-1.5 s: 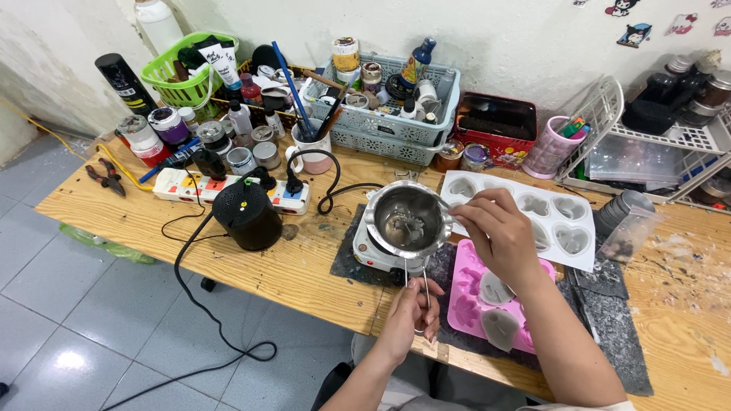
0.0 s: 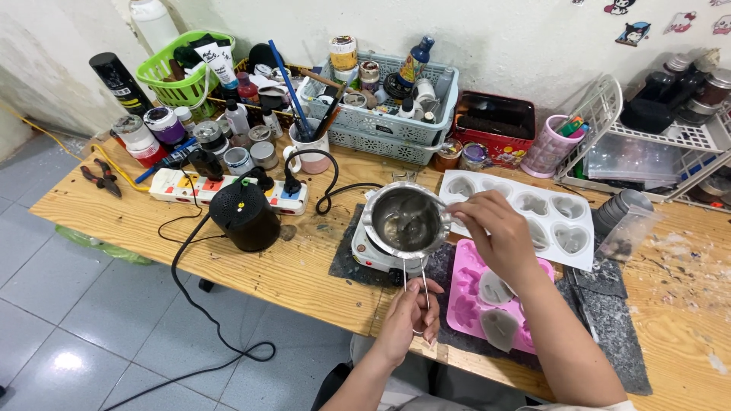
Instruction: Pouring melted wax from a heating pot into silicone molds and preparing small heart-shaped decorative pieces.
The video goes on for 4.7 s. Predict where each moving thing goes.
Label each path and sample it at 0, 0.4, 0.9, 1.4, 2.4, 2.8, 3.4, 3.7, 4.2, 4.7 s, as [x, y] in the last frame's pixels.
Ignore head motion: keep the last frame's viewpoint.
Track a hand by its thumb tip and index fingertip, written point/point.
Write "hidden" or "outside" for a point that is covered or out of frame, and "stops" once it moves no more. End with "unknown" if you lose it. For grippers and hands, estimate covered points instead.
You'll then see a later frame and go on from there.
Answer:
metal spoon: [434, 210] [440, 218] [444, 210] [429, 220] [421, 217] [433, 217] [434, 225] [434, 225] [432, 213] [433, 226]
left hand: [412, 280]/[439, 293] [416, 281]/[442, 293] [414, 282]/[439, 293] [412, 280]/[439, 291] [420, 289]/[440, 289] [426, 290]/[445, 292] stops
right hand: [456, 217]/[452, 210] [454, 210]/[451, 209] [469, 199]/[459, 199] [445, 227]/[442, 217] [439, 231]/[437, 223] [456, 219]/[452, 214] [451, 220]/[451, 215] [457, 207]/[446, 211] [454, 226]/[449, 214] [451, 210]/[442, 214]

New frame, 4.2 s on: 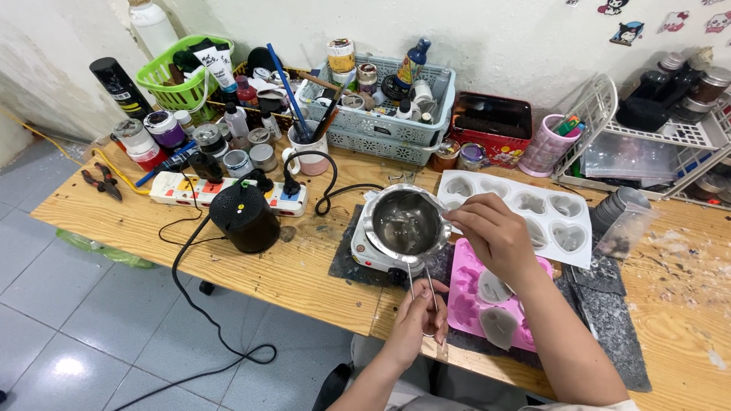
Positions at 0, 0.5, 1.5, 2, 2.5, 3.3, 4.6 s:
right hand: [454, 225]/[448, 213] [450, 209]/[442, 214] [445, 232]/[442, 220] stops

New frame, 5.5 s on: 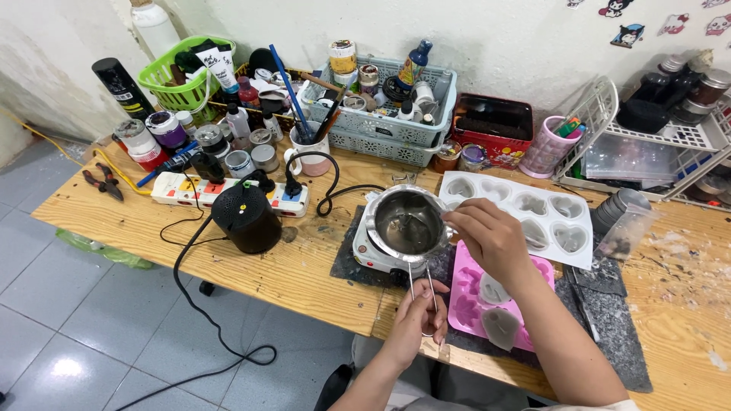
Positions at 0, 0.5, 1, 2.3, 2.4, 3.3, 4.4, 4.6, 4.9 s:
metal spoon: [432, 217] [429, 217] [425, 211] [432, 223] [432, 225] [406, 259] [427, 279] stops
metal tweezers: [584, 308] [584, 308] [584, 308] [584, 308] [584, 308] [584, 308] [599, 289] [588, 292] [593, 290]
left hand: [427, 289]/[445, 293] [427, 290]/[444, 293] [427, 290]/[445, 293] [428, 291]/[445, 294] [429, 291]/[445, 294] [388, 281]/[424, 310] [427, 286]/[435, 298] stops
right hand: [450, 225]/[448, 215] [447, 231]/[442, 220] [440, 231]/[436, 220] [448, 230]/[446, 222] [448, 229]/[446, 220] [427, 307]/[411, 285] [591, 294]/[606, 292] [587, 306]/[598, 308] [595, 300]/[591, 295]

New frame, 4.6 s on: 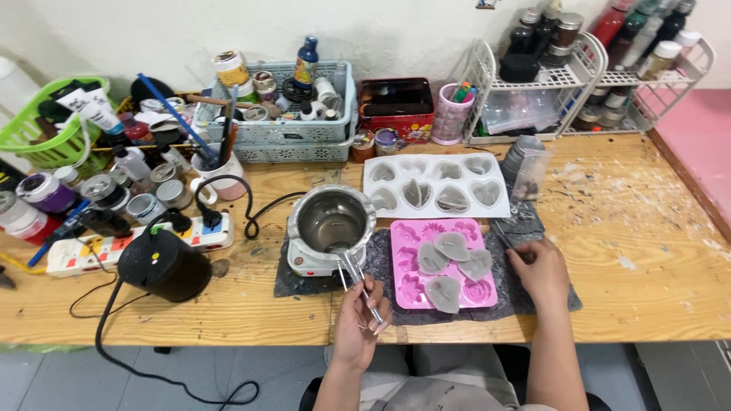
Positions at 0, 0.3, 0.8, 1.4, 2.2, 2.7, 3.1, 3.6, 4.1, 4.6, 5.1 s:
metal tweezers: [506, 241] [506, 240] [452, 236] [363, 224] [333, 218] [350, 206] [353, 201] [361, 202] [378, 204] [388, 211] [444, 215]
right hand: [509, 254]/[519, 252] [511, 247]/[508, 243] [467, 245]/[459, 232] [383, 235]/[374, 217] [349, 217]/[350, 213] [367, 202]/[367, 196] [370, 197]/[372, 190] [381, 201]/[379, 194] [392, 204]/[393, 196] [401, 212]/[402, 205] [457, 218]/[457, 210]

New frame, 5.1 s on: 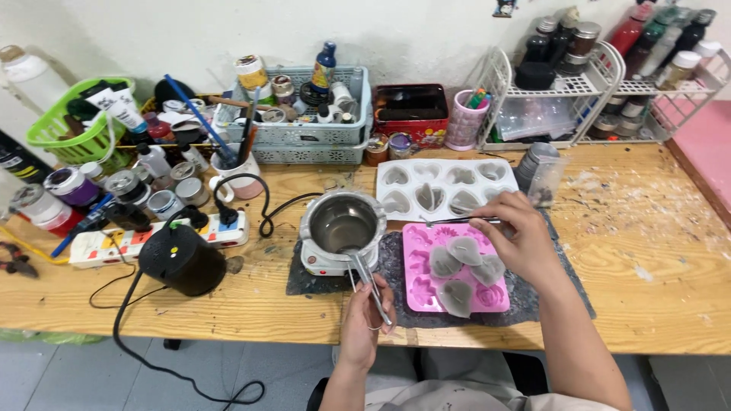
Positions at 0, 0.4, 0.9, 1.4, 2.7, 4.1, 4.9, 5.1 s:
metal spoon: [367, 277] [366, 278] [364, 276] [367, 276] [373, 271] [378, 222] [371, 202] [372, 205]
metal tweezers: [460, 220] [570, 233] [556, 237] [541, 257] [520, 271] stops
left hand: [365, 284]/[383, 287] [367, 281]/[385, 283] [367, 282]/[386, 282] [368, 280]/[386, 282] [362, 284]/[393, 282] [369, 284]/[403, 290] [361, 282]/[386, 286] [349, 284]/[372, 287]
right hand: [472, 224]/[473, 216] [573, 236]/[578, 232] [557, 241]/[561, 236] [535, 257]/[542, 251] [390, 309]/[379, 297] [384, 223]/[378, 215] [390, 211]/[383, 204] [387, 216]/[380, 208]

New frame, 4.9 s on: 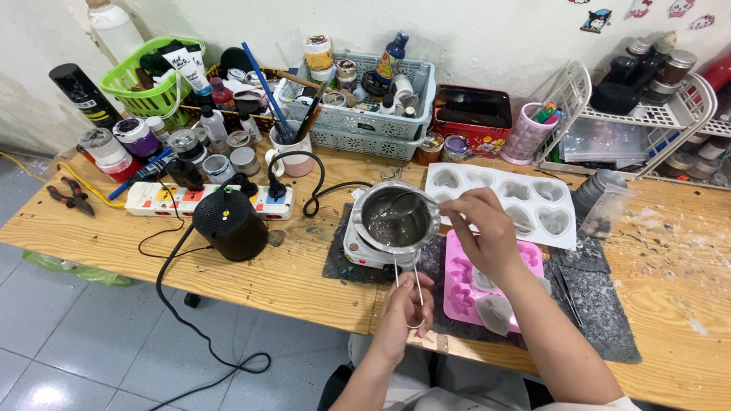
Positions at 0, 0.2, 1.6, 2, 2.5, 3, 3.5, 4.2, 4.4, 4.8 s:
metal spoon: [426, 200] [427, 203] [419, 202] [418, 210] stops
left hand: [405, 277]/[428, 286] [393, 277]/[415, 284] [376, 296]/[377, 279] [372, 289]/[379, 274] [350, 279]/[361, 265] [354, 280]/[342, 259] [506, 290]/[501, 268] [489, 215]/[502, 239] [485, 210]/[495, 230] [508, 215]/[495, 230]
right hand: [451, 212]/[446, 203] [448, 217]/[444, 207] [444, 209]/[439, 201] [434, 218]/[427, 207] [436, 209]/[428, 199] [522, 218]/[517, 208] [542, 245]/[542, 237] [527, 218]/[525, 208] [517, 233]/[516, 220] [523, 226]/[507, 237]

